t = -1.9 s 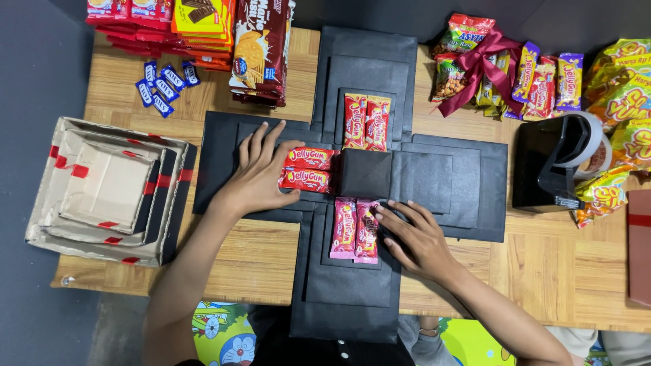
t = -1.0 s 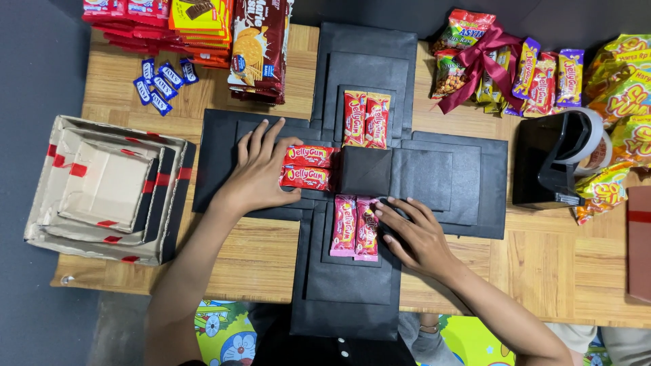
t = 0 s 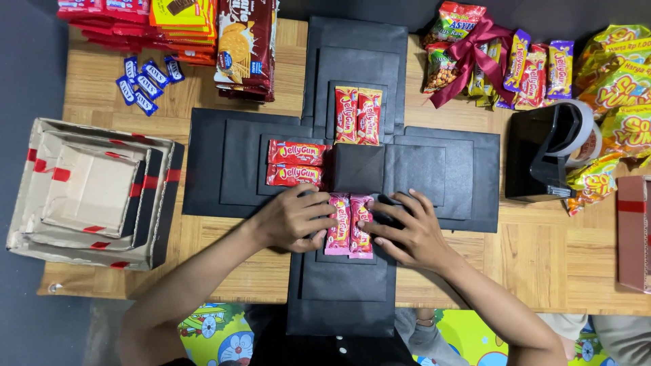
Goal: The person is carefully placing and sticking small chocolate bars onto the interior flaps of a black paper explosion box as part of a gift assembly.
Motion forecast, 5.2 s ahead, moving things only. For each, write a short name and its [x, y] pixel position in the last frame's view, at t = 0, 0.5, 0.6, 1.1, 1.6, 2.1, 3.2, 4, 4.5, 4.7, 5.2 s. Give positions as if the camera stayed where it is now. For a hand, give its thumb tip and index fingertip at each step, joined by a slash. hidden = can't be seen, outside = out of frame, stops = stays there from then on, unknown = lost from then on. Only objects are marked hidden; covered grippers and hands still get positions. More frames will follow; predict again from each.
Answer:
piece of clear tape: hidden hidden hidden hidden hidden hidden hidden [595, 159] [589, 197] [579, 216] [571, 215]
pink JellyGum packet: [339, 224] [339, 223] [339, 224] [339, 224] [339, 224] [339, 223] hidden [337, 210] stops
pink JellyGum packet: [361, 227] [362, 226] [362, 226] [362, 226] [363, 226] [362, 226] hidden [362, 210] stops
left hand: [326, 229]/[333, 222] [328, 232]/[332, 224] [328, 232]/[332, 224] [329, 231]/[333, 224] [331, 232]/[335, 224] [332, 234]/[340, 225] [424, 247]/[427, 230] [563, 234]/[560, 230] [564, 212]/[567, 208] [570, 209]/[574, 216] [572, 201]/[561, 216]
right hand: [376, 238]/[362, 227] [372, 240]/[359, 226] [371, 240]/[359, 226] [372, 240]/[359, 226] [372, 240]/[359, 226] [375, 237]/[366, 220] [563, 174]/[565, 167] [592, 163]/[586, 165] [601, 207]/[590, 212] [596, 219]/[586, 225] [593, 222]/[582, 229]

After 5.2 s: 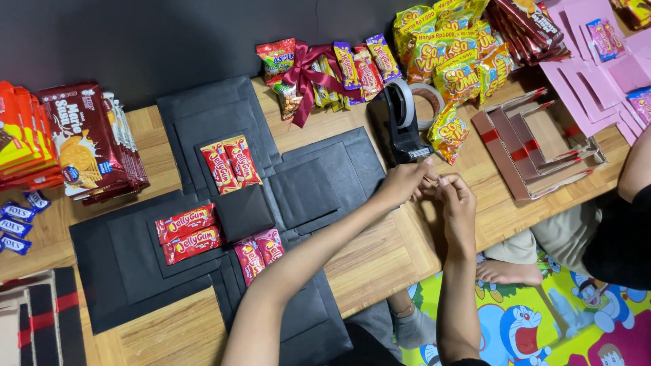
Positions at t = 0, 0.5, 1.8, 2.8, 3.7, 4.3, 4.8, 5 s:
piece of clear tape: [431, 178] [428, 179] [245, 253] [241, 250] [243, 262] [245, 265] [248, 269] [250, 270]
left hand: [430, 166]/[433, 180] [422, 171]/[427, 185] [230, 260]/[232, 254] [224, 278]/[219, 255] [230, 281]/[228, 267] [227, 279]/[226, 266] [229, 286]/[229, 269] [229, 286]/[230, 275]
right hand: [441, 178]/[437, 186] [433, 178]/[430, 185] [264, 253]/[256, 244] [272, 249]/[260, 240] [264, 251]/[260, 259] [277, 262]/[269, 263] [263, 261]/[277, 262] [265, 261]/[277, 262]

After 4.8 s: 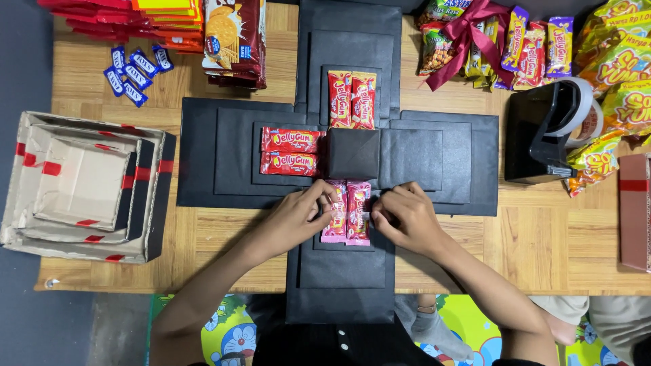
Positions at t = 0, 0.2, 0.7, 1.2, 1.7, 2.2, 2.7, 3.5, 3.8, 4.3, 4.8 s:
left hand: [329, 218]/[333, 202] [326, 218]/[331, 208] [326, 218]/[329, 209] [325, 215]/[327, 207] [325, 216]/[325, 206] [314, 204]/[317, 198] [322, 211]/[333, 207] [319, 218]/[335, 218] [330, 228]/[345, 215] [332, 233]/[354, 218] [332, 235]/[354, 219]
right hand: [371, 210]/[380, 216] [370, 210]/[378, 215] [367, 213]/[379, 217] [367, 209]/[378, 215] [365, 209]/[382, 217] [375, 210]/[383, 212] [384, 206]/[374, 206] [384, 213]/[366, 215] [382, 212]/[366, 214] [385, 210]/[374, 218] [383, 206]/[376, 215]

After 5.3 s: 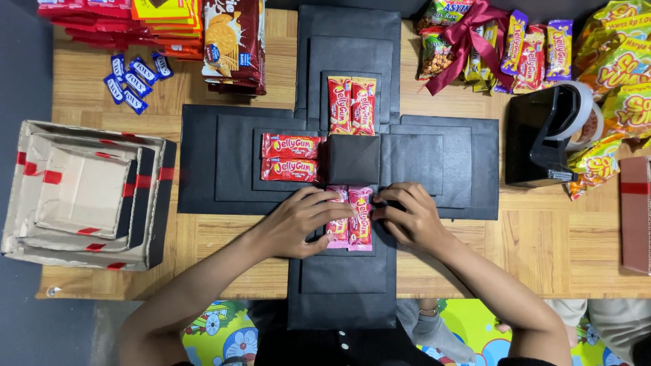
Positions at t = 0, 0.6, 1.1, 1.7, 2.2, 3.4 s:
left hand: [330, 234]/[352, 215] [325, 224]/[338, 222] [323, 218]/[332, 219] [316, 214]/[333, 220] [314, 206]/[335, 217] [320, 216]/[341, 218]
right hand: [381, 208]/[375, 216] [375, 226]/[367, 220] [375, 222]/[368, 218] [376, 222]/[372, 219] [373, 224]/[369, 217] [375, 216]/[368, 212]

